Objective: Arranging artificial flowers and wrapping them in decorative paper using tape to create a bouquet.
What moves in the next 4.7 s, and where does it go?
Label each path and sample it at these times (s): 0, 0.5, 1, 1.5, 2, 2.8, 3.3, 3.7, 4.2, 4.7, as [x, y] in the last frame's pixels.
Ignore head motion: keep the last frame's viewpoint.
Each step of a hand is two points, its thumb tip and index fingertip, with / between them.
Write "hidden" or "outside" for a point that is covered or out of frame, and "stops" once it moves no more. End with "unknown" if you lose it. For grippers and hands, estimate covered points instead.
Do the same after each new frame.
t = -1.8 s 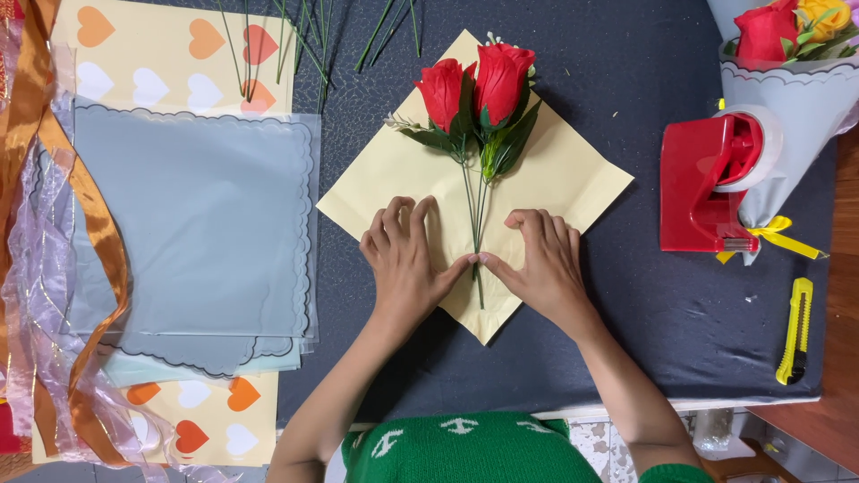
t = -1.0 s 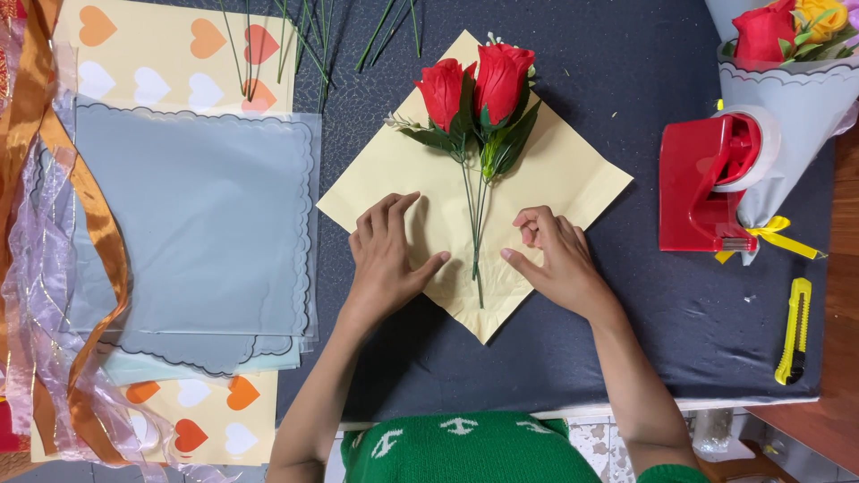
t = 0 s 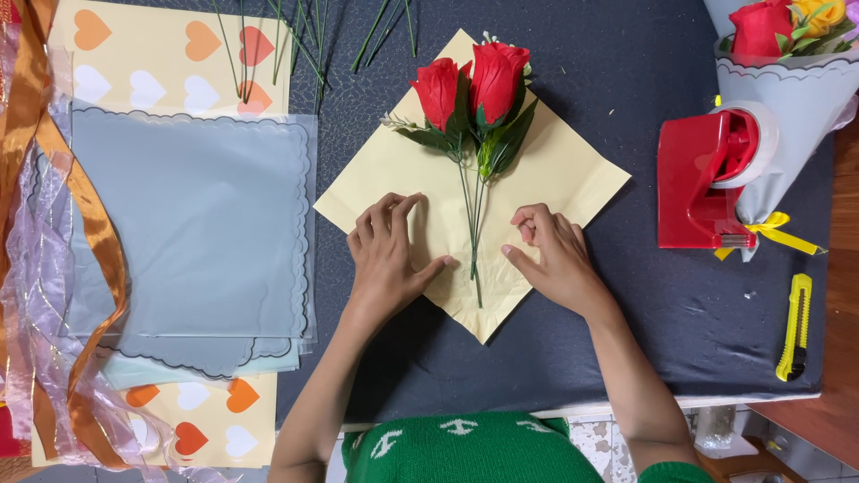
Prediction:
left hand: [454, 263]/[417, 197] [468, 258]/[423, 200] [452, 261]/[419, 200] [437, 242]/[429, 208] [467, 271]/[470, 265] [484, 313]/[486, 307] [467, 334]/[482, 307] [471, 325]/[484, 302] stops
right hand: [508, 256]/[517, 229] [484, 257]/[506, 227] [504, 257]/[511, 229] [505, 271]/[499, 242] [492, 334]/[489, 323] [482, 292]/[484, 283] [484, 293]/[483, 283] [526, 284]/[520, 273] [750, 206]/[722, 209] [774, 210]/[747, 219]

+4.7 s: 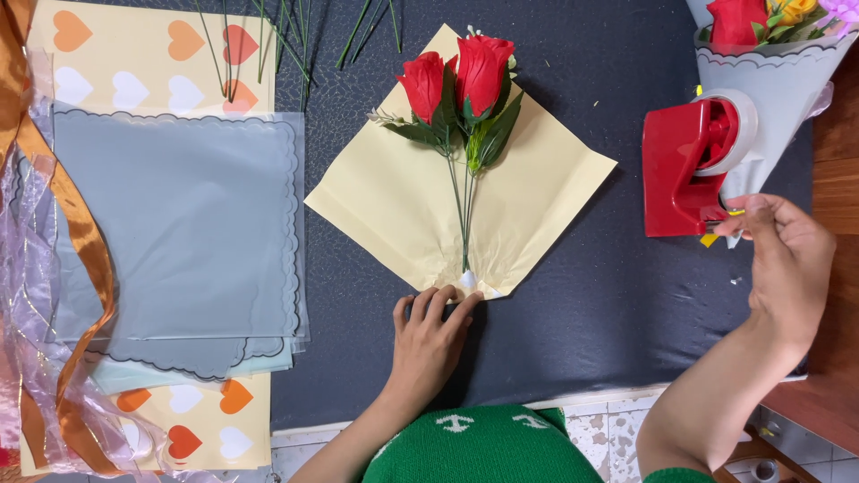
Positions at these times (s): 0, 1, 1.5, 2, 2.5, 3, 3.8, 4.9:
left hand: [461, 315]/[475, 294] [459, 313]/[474, 294] [461, 318]/[475, 295] [459, 318]/[473, 293] [459, 317]/[473, 294] [458, 319]/[473, 294] [458, 317]/[474, 293] [437, 317]/[454, 285]
right hand: [756, 193]/[731, 203] [693, 251]/[676, 249] [522, 294]/[490, 277] [469, 283]/[473, 271] [464, 279]/[475, 266] [470, 283]/[479, 270] [470, 275]/[475, 266] [484, 273]/[486, 261]

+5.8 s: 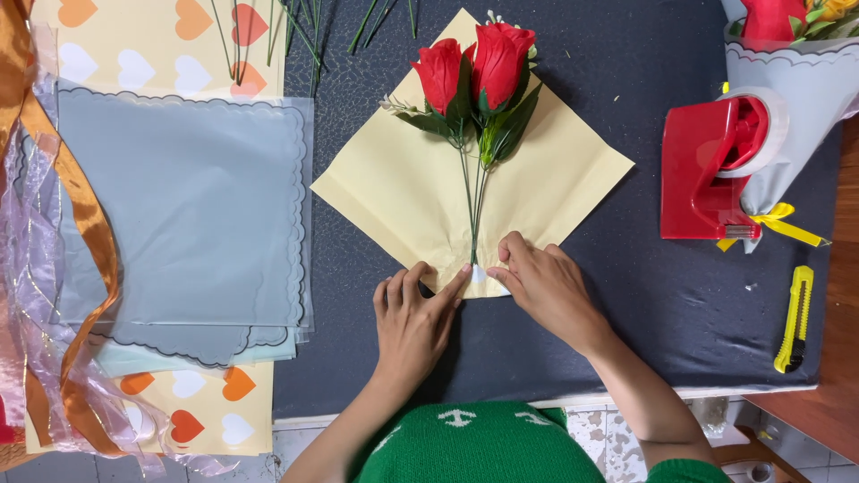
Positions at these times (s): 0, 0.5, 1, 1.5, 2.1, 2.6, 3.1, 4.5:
left hand: [455, 303]/[466, 276] [457, 307]/[464, 272] [452, 304]/[457, 273] [449, 258]/[466, 234] [477, 249]/[496, 218] [482, 242]/[512, 229] [477, 243]/[512, 222] [436, 143]/[441, 125]
right hand: [494, 271]/[502, 261] [504, 274]/[506, 264] [514, 262]/[506, 261] [609, 240]/[583, 254] [579, 247]/[572, 250] [530, 273]/[567, 247] [527, 280]/[546, 256] [504, 293]/[499, 284]

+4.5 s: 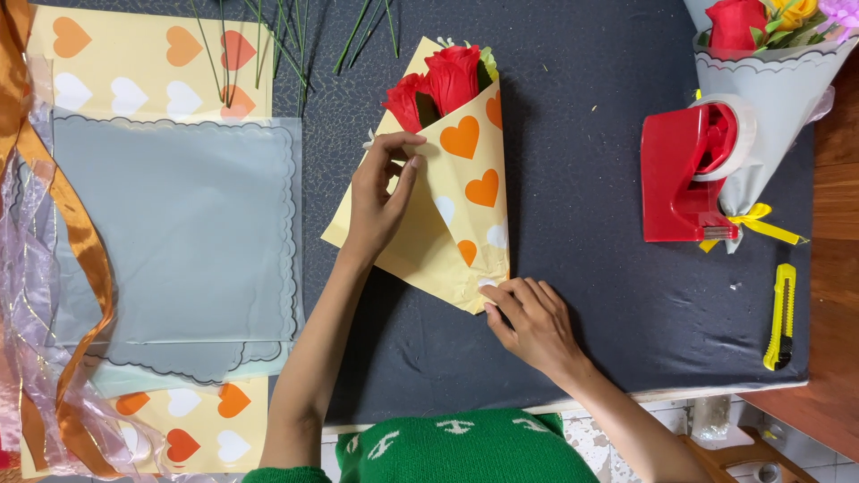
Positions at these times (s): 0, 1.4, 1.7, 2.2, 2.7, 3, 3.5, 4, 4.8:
left hand: [415, 159]/[419, 141] [417, 160]/[423, 158] stops
right hand: [489, 302]/[483, 293] [507, 297]/[500, 291] [507, 298]/[497, 290] [741, 214]/[726, 206] [755, 199]/[731, 205] [726, 250]/[711, 257] [683, 258]/[668, 258] [522, 282]/[508, 266] [474, 262]/[481, 261]

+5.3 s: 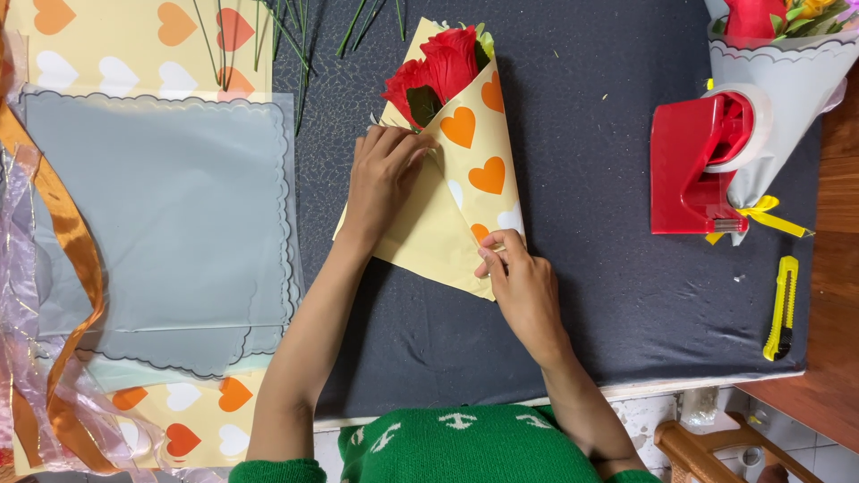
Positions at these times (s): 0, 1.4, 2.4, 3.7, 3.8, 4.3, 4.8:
right hand: [484, 251]/[486, 247] [502, 256]/[481, 246] [513, 275]/[489, 263] [512, 280]/[483, 249] [506, 276]/[477, 243] [522, 307]/[494, 284] [519, 288]/[504, 273]

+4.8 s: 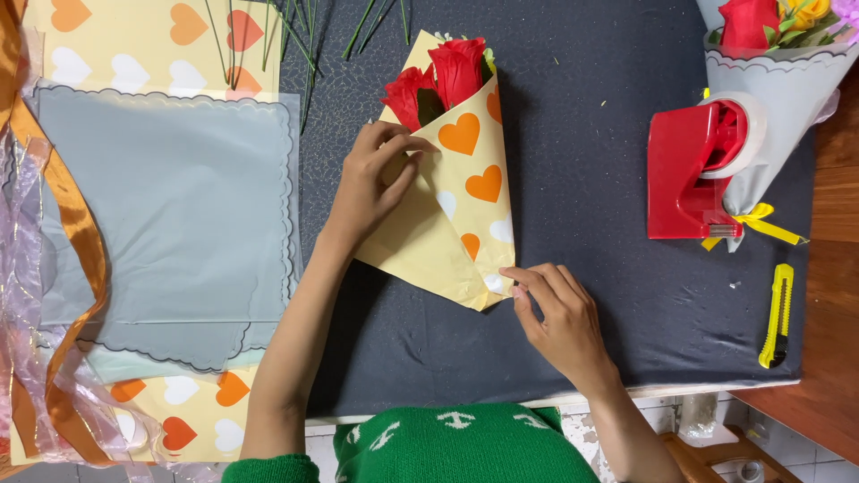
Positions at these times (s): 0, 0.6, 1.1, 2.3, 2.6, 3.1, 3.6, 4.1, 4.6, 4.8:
bunch of red artificial roses: [444, 98] [444, 98] [447, 95] [453, 90] [432, 85] [382, 116] [367, 131] [362, 142] [357, 148] [357, 149]
cream heart-patterned wrapping paper: [452, 185] [450, 184] [459, 177] [472, 171] [465, 167] [444, 178] [437, 187] [433, 194] [427, 199] [427, 200]
left hand: [418, 154]/[427, 147] [330, 172]/[345, 165] [350, 170]/[362, 162] [442, 144]/[431, 131] [436, 143]/[429, 111] [412, 159]/[395, 166] [410, 169]/[395, 173] [407, 176]/[388, 192] [404, 170]/[391, 187] [405, 174]/[388, 194]
right hand: [515, 288]/[500, 273] [501, 304]/[498, 290] [508, 294]/[506, 293] [523, 292]/[525, 286] [540, 278]/[538, 275] [558, 260]/[550, 263] [560, 254]/[553, 262] [554, 256]/[552, 261] [551, 256]/[553, 252] [550, 258]/[542, 254]

